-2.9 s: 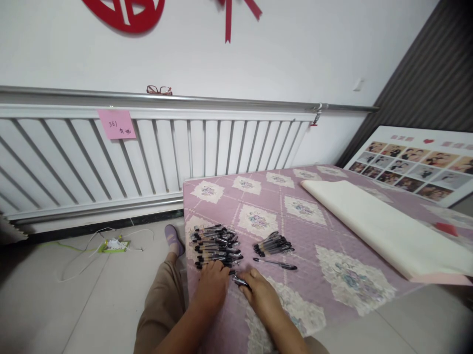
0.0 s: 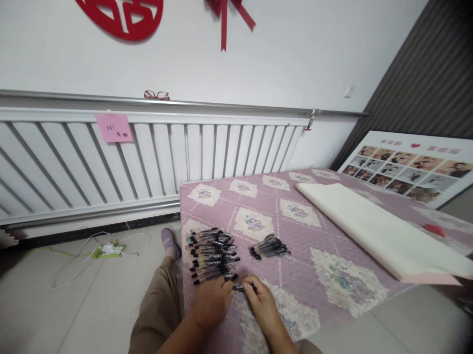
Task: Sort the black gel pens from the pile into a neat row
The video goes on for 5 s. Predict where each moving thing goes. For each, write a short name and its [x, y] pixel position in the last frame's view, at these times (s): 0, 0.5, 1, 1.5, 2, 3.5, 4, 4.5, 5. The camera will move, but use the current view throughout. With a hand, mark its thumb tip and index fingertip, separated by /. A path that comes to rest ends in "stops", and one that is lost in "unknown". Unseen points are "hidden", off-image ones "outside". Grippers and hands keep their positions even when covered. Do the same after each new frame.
black gel pen: [235, 288] [228, 281] [230, 283] stops
right hand: [243, 281]/[241, 288] [254, 276]/[253, 281] [253, 277]/[252, 274] [244, 284]/[246, 300] [242, 283]/[244, 297] [242, 283]/[241, 290] [242, 282]/[243, 293] [242, 283]/[244, 295] [243, 285]/[240, 284]

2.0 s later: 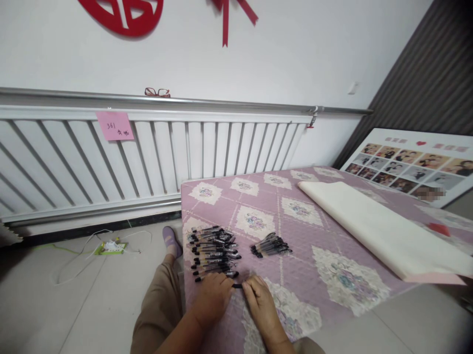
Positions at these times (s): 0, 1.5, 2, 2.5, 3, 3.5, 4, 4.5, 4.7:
black gel pen: [234, 285] [233, 283] [233, 284] [233, 284] [233, 284] [233, 285] [217, 286] stops
right hand: [244, 281]/[245, 295] [243, 280]/[242, 288] [244, 280]/[245, 291] [244, 281]/[246, 292] [245, 283]/[242, 282] [243, 284]/[242, 287] [256, 278]/[252, 278] [243, 283]/[240, 283] [245, 283]/[241, 282]

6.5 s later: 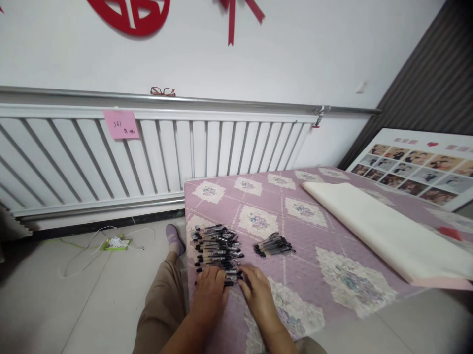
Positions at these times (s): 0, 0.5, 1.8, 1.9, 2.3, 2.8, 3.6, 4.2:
black gel pen: hidden hidden [279, 254] [280, 255] [277, 262] [265, 290] [245, 293] [245, 288]
left hand: [224, 285]/[226, 277] [225, 284]/[228, 280] [225, 281]/[231, 279] [225, 281]/[230, 279] [225, 281]/[231, 280] [233, 292]/[238, 286] [235, 301]/[235, 299] [231, 294]/[235, 294]
right hand: [243, 279]/[238, 268] [244, 283]/[242, 280] [271, 260]/[274, 252] [271, 261]/[274, 253] [268, 265]/[272, 260] [259, 295]/[257, 287] [266, 287]/[265, 279] [254, 279]/[252, 282]

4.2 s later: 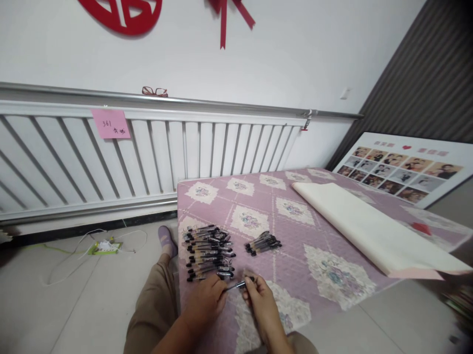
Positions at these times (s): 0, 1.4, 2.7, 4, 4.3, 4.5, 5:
black gel pen: [235, 286] [235, 287] [227, 288] stops
right hand: [244, 276]/[242, 280] [243, 278]/[244, 274] [233, 279]/[238, 294] [233, 284]/[235, 289] [234, 279]/[237, 290] [234, 281]/[237, 291] [236, 282]/[235, 285]

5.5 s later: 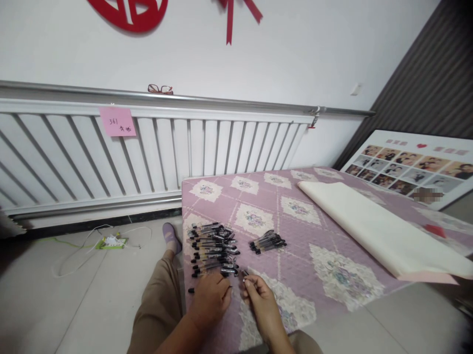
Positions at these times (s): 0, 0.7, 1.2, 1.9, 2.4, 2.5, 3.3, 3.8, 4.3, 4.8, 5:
black gel pen: [213, 289] [213, 288] [217, 287] [216, 281] [216, 280] [216, 280] [216, 280] hidden hidden hidden hidden
black gel pen refill with cap: [246, 278] [250, 277] [250, 278] [232, 278] stops
black gel pen: hidden hidden hidden hidden hidden [269, 249] [277, 271] [249, 294] [240, 295] [235, 299] [236, 297]
left hand: [226, 288]/[228, 290] [229, 291]/[230, 286] [215, 288]/[217, 287] [216, 282]/[217, 282] [216, 282]/[219, 280] [216, 282]/[219, 279] [217, 283]/[220, 284] [227, 300]/[229, 289] [231, 310]/[226, 300] [230, 303]/[228, 299] [227, 298]/[228, 296]
right hand: [244, 279]/[243, 282] [249, 280]/[248, 275] [252, 282]/[247, 274] [242, 277]/[235, 275] [264, 256]/[266, 246] [262, 255]/[264, 246] [264, 270]/[264, 265] [241, 301]/[235, 297] [256, 292]/[255, 278] [242, 303]/[238, 298] [243, 298]/[240, 291]

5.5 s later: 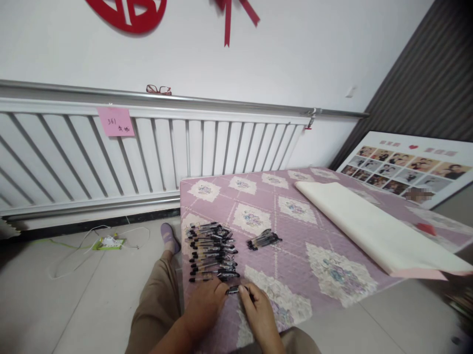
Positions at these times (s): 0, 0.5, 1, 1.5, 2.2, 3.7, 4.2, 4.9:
left hand: [222, 293]/[225, 291] [229, 297]/[230, 296] [227, 297]/[231, 295] [231, 299]/[232, 300] [222, 296]/[226, 296] [221, 300]/[224, 299] stops
right hand: [240, 284]/[239, 297] [241, 286]/[239, 294] [247, 286]/[244, 285] [244, 289]/[243, 297] [255, 284]/[253, 283] [234, 292]/[235, 302] stops

